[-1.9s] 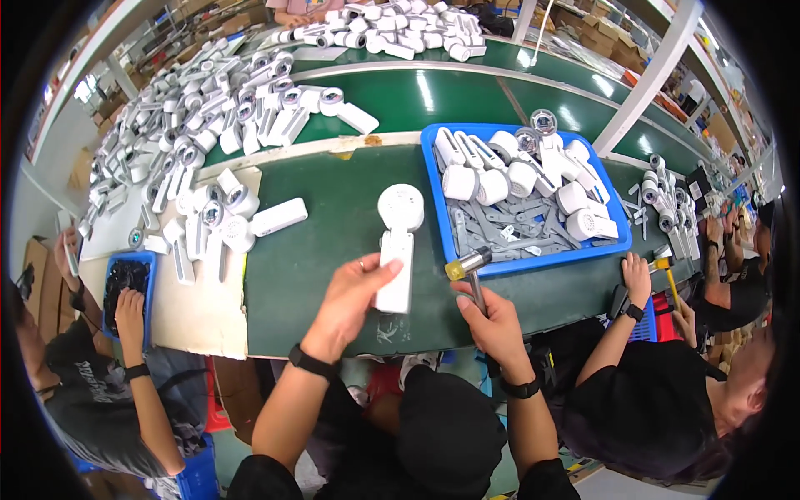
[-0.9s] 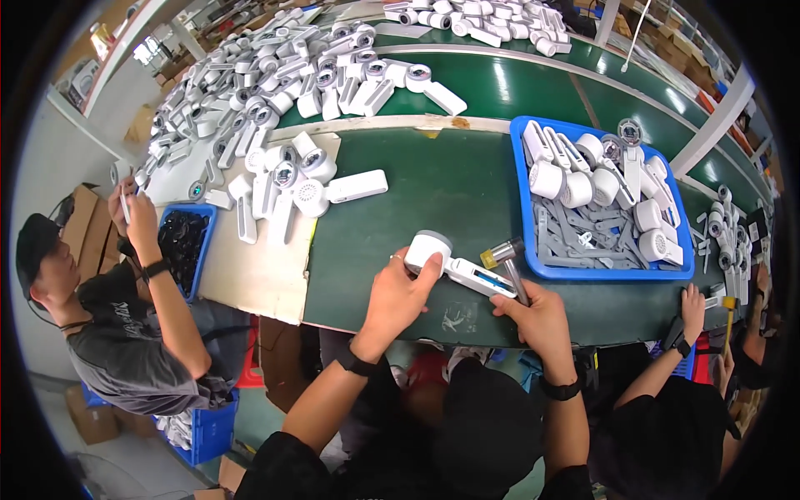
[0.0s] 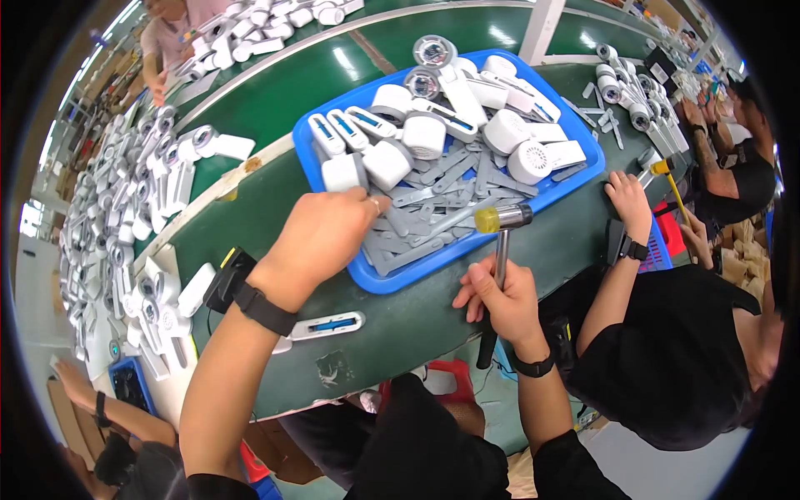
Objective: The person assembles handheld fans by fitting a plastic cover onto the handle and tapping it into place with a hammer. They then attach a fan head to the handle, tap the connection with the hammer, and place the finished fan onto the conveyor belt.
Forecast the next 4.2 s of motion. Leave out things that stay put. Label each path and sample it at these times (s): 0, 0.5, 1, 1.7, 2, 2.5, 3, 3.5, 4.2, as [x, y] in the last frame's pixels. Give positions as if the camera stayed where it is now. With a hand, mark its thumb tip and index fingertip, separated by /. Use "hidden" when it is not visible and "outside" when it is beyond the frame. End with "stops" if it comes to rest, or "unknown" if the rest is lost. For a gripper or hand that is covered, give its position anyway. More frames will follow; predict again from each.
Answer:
small hammer with yellow and black tips: [500, 270] [512, 277] [507, 274] [519, 253] [514, 259] [392, 323] [389, 299] [390, 302] [376, 295]
gray plastic handle cover: hidden hidden hidden [346, 177] [250, 295] [322, 324] [333, 319] stops
left hand: [368, 220]/[377, 206] [415, 213]/[417, 205] [425, 182]/[425, 181] [344, 213]/[351, 213] [261, 320]/[269, 312] [336, 349]/[343, 339] [312, 338]/[293, 320] [313, 337]/[297, 322] [311, 339]/[302, 323]
right hand: [473, 266]/[468, 281] [483, 274]/[475, 289] [480, 270]/[473, 285] [492, 251]/[484, 261] [490, 253]/[479, 262] [353, 334]/[350, 316] [363, 314]/[355, 305] [366, 317]/[355, 308] [358, 318]/[357, 307]

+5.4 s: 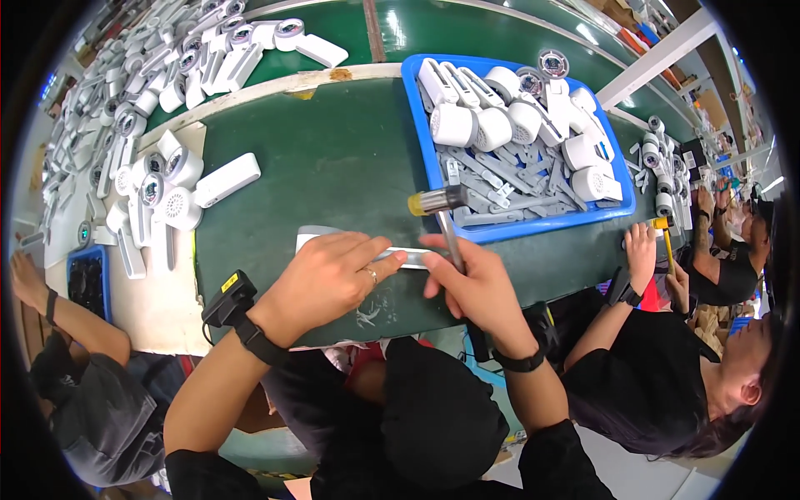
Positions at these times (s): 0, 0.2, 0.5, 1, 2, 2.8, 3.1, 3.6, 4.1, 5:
small hammer with yellow and black tips: [455, 252] [485, 268] [495, 291] [485, 292] [445, 272] [481, 277] [445, 245] [429, 243] [425, 252] [412, 264]
white handheld fan: [362, 254] [364, 252] [364, 253] [364, 253] [360, 252] [385, 223] [384, 220] [381, 219] [376, 223] [374, 225]
gray plastic handle cover: [402, 257] [405, 257] [405, 258] [402, 258] [395, 271] [371, 240] [371, 238] [366, 238] [360, 246] [352, 254]
left hand: [382, 270]/[395, 257] [387, 269]/[397, 257] [387, 269]/[393, 259] [382, 269]/[394, 259] [374, 273]/[396, 253] [365, 275]/[365, 251] [354, 270]/[355, 246] [353, 271]/[357, 246] [357, 268]/[347, 240] [354, 267]/[316, 227]
right hand: [430, 252]/[421, 244] [481, 276]/[472, 252] [486, 297]/[483, 264] [478, 298]/[475, 262] [413, 288]/[423, 255] [473, 275]/[467, 255] [450, 256]/[441, 222] [444, 258]/[429, 220] [433, 262]/[414, 215] [413, 274]/[398, 234]

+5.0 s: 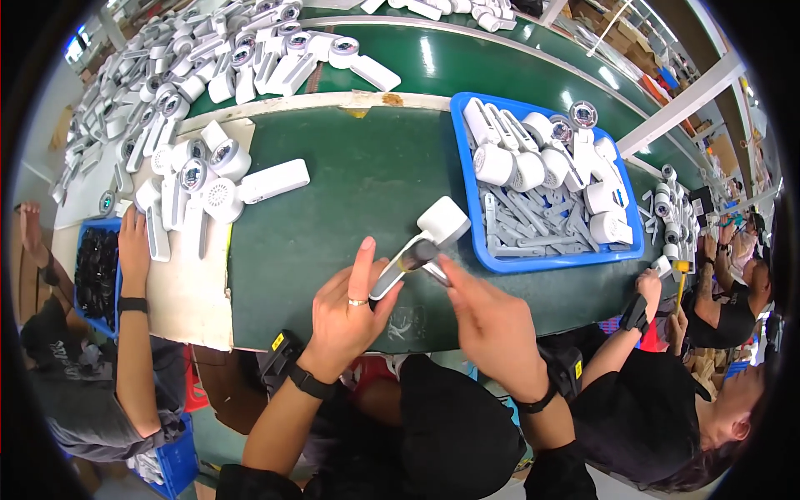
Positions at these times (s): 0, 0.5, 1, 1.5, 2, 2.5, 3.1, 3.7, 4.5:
small hammer with yellow and black tips: [450, 285] [526, 278] [524, 275] [523, 273] [525, 274] [527, 274] [506, 295] [471, 303] [479, 295]
white handheld fan: [420, 245] [432, 249] [432, 245] [463, 249] [430, 236] [438, 245] [395, 276] [399, 277] [414, 293]
gray plastic handle cover: [395, 270] [398, 261] [402, 252] [433, 260] [403, 260] [417, 270] [434, 289] [437, 296] [418, 292]
left hand: [392, 282]/[369, 240] [377, 281]/[371, 250] [397, 275]/[346, 222] [422, 281]/[392, 231] [397, 289]/[372, 243] [399, 287]/[432, 275] [440, 308]/[447, 280] [436, 308]/[448, 282] [403, 307]/[410, 280]
right hand: [449, 294]/[442, 256] [515, 280]/[504, 263] [513, 278]/[504, 260] [511, 278]/[503, 259] [512, 279]/[506, 259] [516, 276]/[509, 257] [469, 297]/[474, 266] [441, 317]/[450, 271] [436, 307]/[443, 276]

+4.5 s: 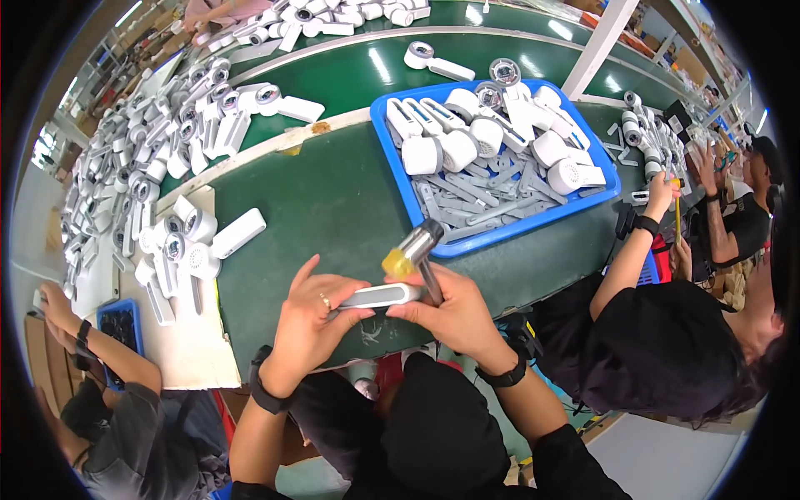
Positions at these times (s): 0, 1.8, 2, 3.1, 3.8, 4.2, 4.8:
small hammer with yellow and black tips: [432, 285] [462, 283] [460, 287] [513, 280] [513, 272] [514, 273] [519, 263]
white handheld fan: [355, 299] [383, 289] [383, 292] [268, 116] [274, 120] stops
gray plastic handle cover: [374, 296] [408, 287] [410, 296] hidden hidden hidden hidden
left hand: [367, 313]/[364, 287] [380, 312]/[378, 276] [374, 308]/[376, 287] [265, 123]/[268, 107] [421, 166]/[425, 132] [456, 209]/[444, 169] [343, 453]/[444, 458]
right hand: [392, 306]/[394, 276] [435, 297]/[434, 276] [435, 302]/[436, 275] [488, 285]/[476, 283] [488, 273]/[475, 272] [493, 269]/[483, 266] [493, 265]/[483, 260]

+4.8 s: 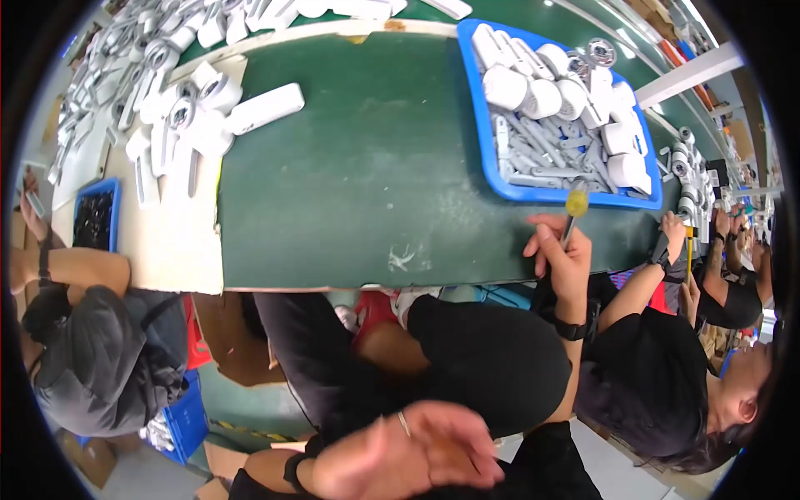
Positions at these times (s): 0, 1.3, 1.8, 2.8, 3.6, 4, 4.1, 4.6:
small hammer with yellow and black tips: [566, 235] [576, 181] [574, 210] [562, 201] [557, 199] [492, 176] [575, 232] [534, 224]
left hand: [364, 413]/[479, 430] [311, 386]/[314, 379] [272, 382]/[277, 376] [335, 294]/[338, 293] [314, 298]/[317, 292] [283, 254]/[272, 231] [308, 255]/[302, 232] [405, 330]/[420, 289]
right hand: [541, 227]/[530, 219] [568, 185]/[568, 178] [549, 209]/[540, 199] [538, 200]/[529, 192] [534, 201]/[523, 193] [521, 207]/[511, 198] [526, 216]/[518, 207] [518, 224]/[508, 216]

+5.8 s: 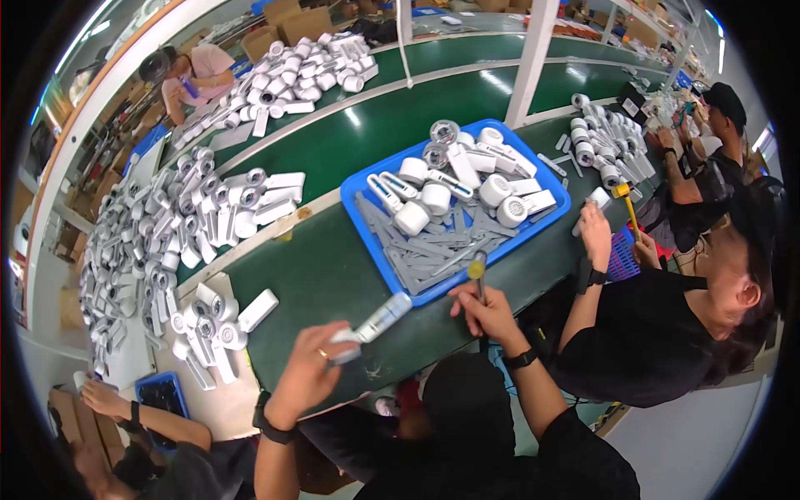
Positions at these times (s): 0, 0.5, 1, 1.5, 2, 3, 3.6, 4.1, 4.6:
small hammer with yellow and black tips: [481, 295] [491, 265] [507, 229] [501, 292] [498, 285] [504, 305] [474, 299] [482, 310] [447, 322]
white handheld fan: [360, 335] [374, 347] [368, 340] [371, 343] [371, 343] [371, 343] [380, 337] [385, 326] [386, 328]
gray plastic handle cover: hidden hidden hidden hidden [457, 210] [450, 313] [433, 307] [436, 318] [402, 324]
left hand: [336, 361]/[353, 340] [381, 353]/[381, 329] [395, 335]/[390, 301] [454, 239]/[450, 227] [443, 217]/[441, 213] [357, 327]/[345, 298] [368, 351]/[344, 325] [366, 321]/[340, 311] [386, 340]/[374, 320]
right hand: [460, 297]/[449, 297] [472, 268]/[466, 261] [495, 234]/[491, 225] [488, 296]/[479, 297] [486, 290]/[476, 289] [469, 309]/[466, 306] [448, 307]/[443, 307] [453, 320]/[447, 311] [422, 327]/[416, 320]

